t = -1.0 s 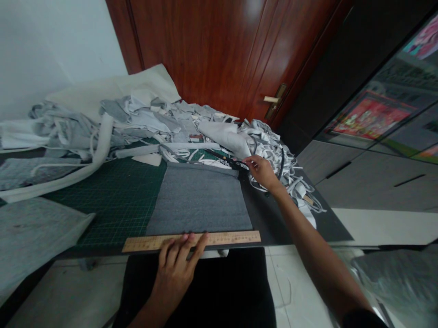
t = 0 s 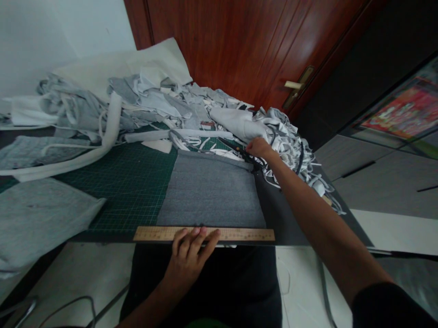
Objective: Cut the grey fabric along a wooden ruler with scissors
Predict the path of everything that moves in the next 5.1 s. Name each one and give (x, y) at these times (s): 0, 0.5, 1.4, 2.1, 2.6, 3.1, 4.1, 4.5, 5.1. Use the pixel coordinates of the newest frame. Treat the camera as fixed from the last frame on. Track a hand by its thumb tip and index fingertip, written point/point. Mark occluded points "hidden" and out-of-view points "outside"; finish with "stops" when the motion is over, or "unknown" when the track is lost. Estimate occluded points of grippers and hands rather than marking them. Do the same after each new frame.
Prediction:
pink tailor's chalk: hidden (251, 144) (153, 222) (154, 225) hidden hidden (178, 223) (183, 224) (188, 224)
left hand: (206, 244)/(217, 234) (206, 243)/(217, 236) (198, 250)/(204, 251) unknown
right hand: (246, 150)/(245, 148) (252, 144)/(250, 144) (154, 222)/(155, 228) (159, 222)/(160, 229) (165, 224)/(165, 230) (171, 224)/(171, 228) (182, 223)/(178, 225) (188, 223)/(183, 227) (192, 223)/(187, 226)

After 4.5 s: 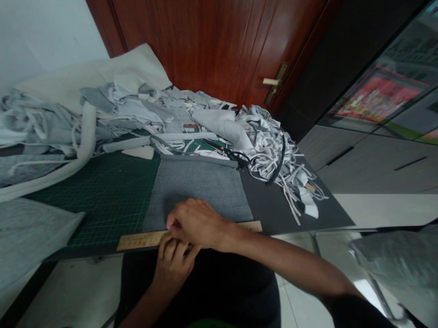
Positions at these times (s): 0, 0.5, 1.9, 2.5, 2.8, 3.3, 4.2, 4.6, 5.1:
pink tailor's chalk: (169, 229) (174, 229) (192, 227) (172, 220) (156, 225) (165, 227) (179, 230) (190, 227) (206, 226)
left hand: (190, 248)/(199, 246) (190, 246)/(200, 244) (195, 244)/(203, 238) (194, 247)/(205, 238) (189, 250)/(201, 243) (180, 254)/(190, 254) (189, 248)/(199, 239) (192, 247)/(200, 237) (192, 244)/(201, 232)
right hand: (174, 227)/(170, 232) (178, 226)/(174, 230) (196, 225)/(192, 228) (174, 218)/(169, 220) (159, 223)/(156, 226) (147, 230)/(149, 239) (180, 227)/(180, 233) (193, 225)/(189, 232) (209, 225)/(205, 228)

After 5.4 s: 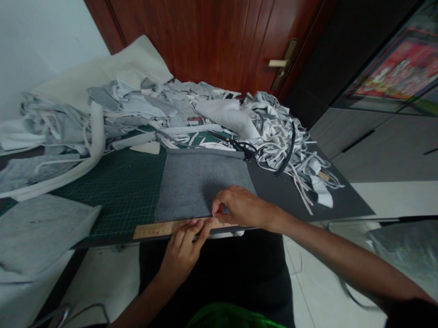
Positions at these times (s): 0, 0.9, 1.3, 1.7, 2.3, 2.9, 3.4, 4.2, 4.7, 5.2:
wooden ruler: (201, 225) (201, 224) (203, 224) (203, 224) (205, 223) (201, 221) (177, 227) (177, 229) (177, 231) (170, 215)
pink tailor's chalk: (214, 216) hidden hidden hidden (228, 183) stops
black tailor's scissors: (237, 145) (237, 145) (237, 145) (237, 145) (237, 145) (234, 143) (253, 148) (256, 217) (241, 216) (236, 221)
left hand: (201, 234)/(210, 222) (200, 233)/(210, 221) (202, 233)/(211, 220) (208, 234)/(211, 221) (210, 230)/(213, 223) (204, 225)/(211, 220) (179, 231)/(187, 229) (189, 232)/(195, 223) (180, 230)/(192, 223) (181, 221)/(189, 208)
right hand: (220, 216)/(216, 219) (244, 217)/(242, 218) (260, 214)/(257, 216) (274, 206)/(270, 206) (245, 167)/(239, 166) (245, 152)/(241, 148) (273, 160)/(273, 156) (273, 241)/(267, 235) (262, 233)/(255, 228) (257, 230)/(252, 228)

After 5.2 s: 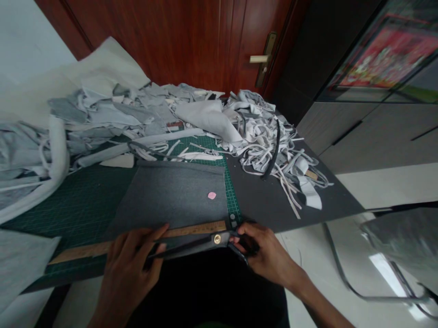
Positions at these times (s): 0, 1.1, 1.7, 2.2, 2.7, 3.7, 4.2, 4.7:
wooden ruler: (142, 241) (145, 213) (146, 233) (141, 251) (139, 250) (101, 215) (151, 205) (146, 206)
dark grey fabric rectangle: (174, 200) (161, 187) (166, 194) (163, 198) (164, 198) (172, 202) (181, 211) (177, 216)
black tailor's scissors: (216, 240) (179, 165) (183, 159) (182, 162) (189, 202) (205, 220) (233, 215) (237, 163)
left hand: (157, 245)/(166, 229) (162, 211)/(178, 208) (167, 233)/(178, 228) (166, 249)/(183, 235) (165, 248)/(182, 234) (123, 212)/(145, 198) (171, 214)/(181, 200) (172, 236)/(181, 205)
right hand: (242, 246)/(236, 245) (190, 185)/(197, 177) (191, 178)/(199, 175) (192, 181)/(200, 177) (214, 211)/(212, 208) (234, 237)/(232, 231) (253, 235)/(254, 227) (254, 179)/(253, 177)

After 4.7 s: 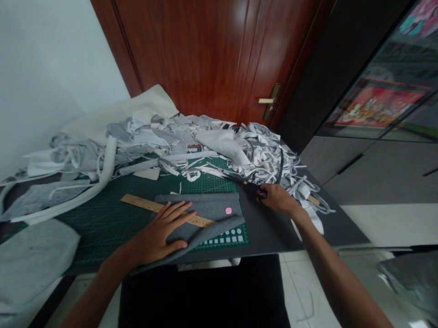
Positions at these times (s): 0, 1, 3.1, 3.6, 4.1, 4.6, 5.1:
wooden ruler: (169, 211) (167, 211) (157, 209) (176, 207) (196, 204) (218, 202) (207, 216)
dark grey fabric rectangle: (194, 223) (191, 222) (135, 261) (149, 252) (162, 243) (176, 234) (181, 229)
pink tailor's chalk: (229, 210) (232, 225) (250, 201) stops
left hand: (186, 242)/(196, 214) (177, 227)/(191, 218) (100, 240)/(113, 230) unknown
right hand: (261, 199)/(260, 196) (229, 228)/(221, 227) (129, 289)/(138, 288) (223, 191)/(222, 180) (226, 168)/(221, 166) (235, 209)/(225, 203) (218, 221)/(204, 213)

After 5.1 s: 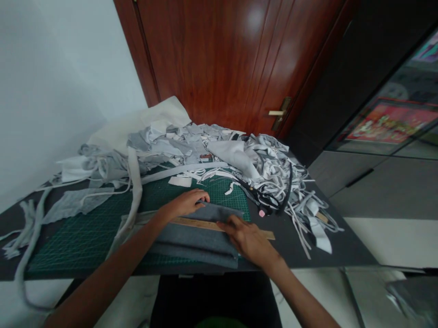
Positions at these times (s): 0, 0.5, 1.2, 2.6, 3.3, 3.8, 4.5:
wooden ruler: (220, 228) (212, 231) (236, 213) (228, 201) (208, 199) stops
dark grey fabric rectangle: (195, 237) (187, 237) (195, 230) (194, 223) (181, 228) stops
left hand: (202, 204)/(207, 204) (190, 199)/(194, 199) (206, 194)/(212, 194) (215, 218)/(221, 222) (203, 239)/(216, 240) (194, 193)/(200, 193) (206, 196)/(207, 199)
right hand: (231, 234)/(217, 224) (220, 235)/(206, 227) (239, 217)/(232, 211) (228, 203)/(225, 203) (210, 201)/(208, 201) (211, 202)/(207, 197) (262, 199)/(254, 195)

